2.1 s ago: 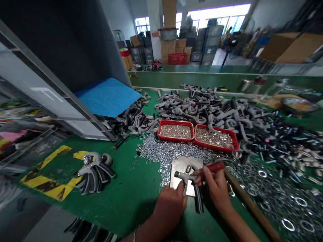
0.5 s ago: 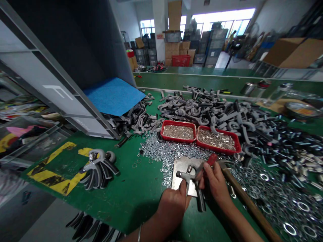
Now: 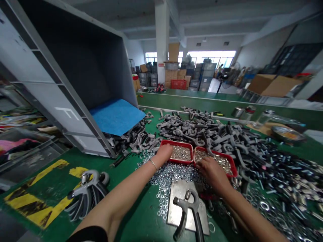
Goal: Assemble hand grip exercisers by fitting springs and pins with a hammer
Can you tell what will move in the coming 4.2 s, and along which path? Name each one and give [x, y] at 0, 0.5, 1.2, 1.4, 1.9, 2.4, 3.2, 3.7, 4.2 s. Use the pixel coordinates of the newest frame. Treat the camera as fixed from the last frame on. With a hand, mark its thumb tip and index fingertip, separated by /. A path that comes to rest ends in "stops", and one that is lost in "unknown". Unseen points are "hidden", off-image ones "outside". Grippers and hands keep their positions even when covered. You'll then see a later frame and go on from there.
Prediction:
left hand: [174, 152]/[173, 150] [172, 150]/[171, 151] [186, 200]/[186, 203] [191, 203]/[188, 203] [190, 204]/[189, 204] [187, 208]/[189, 206] [187, 208]/[191, 202] [173, 150]/[172, 148] [170, 149]/[170, 149]
right hand: [199, 165]/[199, 168] [181, 156]/[182, 154] [179, 155]/[180, 151] [179, 156]/[179, 151] [179, 154]/[180, 150] [178, 155]/[179, 151] [181, 151]/[182, 148] [181, 153]/[182, 150] [198, 186]/[200, 193]

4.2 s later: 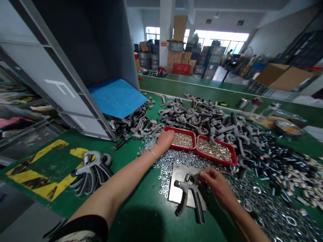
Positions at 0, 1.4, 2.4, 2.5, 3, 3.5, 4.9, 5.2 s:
wooden-handled hammer: hidden [242, 211] [242, 211] [242, 211] [242, 211] [242, 211] [256, 189] [235, 191]
left hand: [172, 136]/[172, 135] [167, 195]/[166, 195] [192, 171]/[191, 175] [192, 171]/[191, 175] [193, 173]/[191, 175] [193, 175]/[190, 176] [190, 196]/[191, 197] [190, 193]/[192, 195]
right hand: [201, 170]/[201, 177] [191, 188]/[190, 190] [207, 190]/[205, 194] [208, 192]/[205, 195] [208, 191]/[205, 193] [210, 190]/[208, 191] [248, 201]/[248, 193] [230, 204]/[224, 182]

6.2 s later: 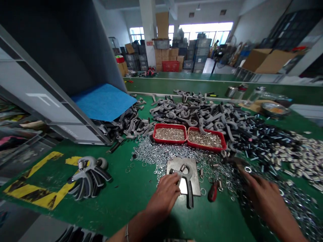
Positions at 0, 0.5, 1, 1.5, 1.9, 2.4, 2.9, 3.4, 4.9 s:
grey and black hand grip exerciser: [187, 179] [186, 178] [185, 176] [184, 177] [181, 176] [182, 178] [187, 178] [188, 177] [183, 178]
red-handled screwdriver: [214, 189] [218, 179] [201, 165] [196, 170] [185, 173] [187, 171] [202, 186] [212, 190] hidden
wooden-handled hammer: [249, 182] [228, 172] [228, 172] [228, 172] [228, 172] [228, 172] [228, 172] [271, 183] [170, 178]
left hand: [178, 191]/[180, 192] [179, 184]/[180, 183] [179, 180]/[181, 182] [179, 181]/[181, 181] [178, 181]/[181, 177] [179, 181]/[182, 175] [184, 173]/[184, 174] [183, 179]/[185, 176] [178, 195]/[177, 193]
right hand: [243, 187]/[239, 172] [219, 175]/[219, 167] [199, 163]/[200, 164] [192, 170]/[195, 166] [184, 168]/[184, 164] [187, 169]/[186, 164] [210, 191]/[200, 179] [234, 185]/[230, 175] [195, 177]/[193, 183]

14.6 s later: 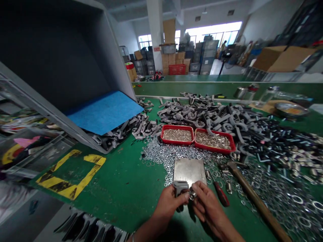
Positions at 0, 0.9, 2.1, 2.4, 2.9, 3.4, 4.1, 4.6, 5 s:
grey and black grip handle half: [180, 189] [176, 197] [180, 189] [190, 211] [172, 189] [178, 185] [179, 188] [188, 191] [187, 195]
steel coil spring: [192, 195] [189, 194] [190, 188] [192, 201] [173, 175] [174, 175] [174, 177] [183, 177] [182, 180]
left hand: [191, 194]/[188, 190] [184, 200]/[182, 200] [185, 195]/[181, 183] [195, 222]/[201, 205] [178, 179]/[178, 184] [178, 175]/[181, 177] [180, 177]/[182, 179] [191, 180]/[192, 188] [189, 182]/[190, 190]
right hand: [193, 185]/[194, 193] [189, 190]/[186, 191] [188, 188]/[188, 185] [192, 187]/[190, 190] [201, 155]/[200, 158] [184, 181]/[184, 184] [184, 194]/[182, 189] [260, 185]/[253, 179] [267, 162]/[271, 164]

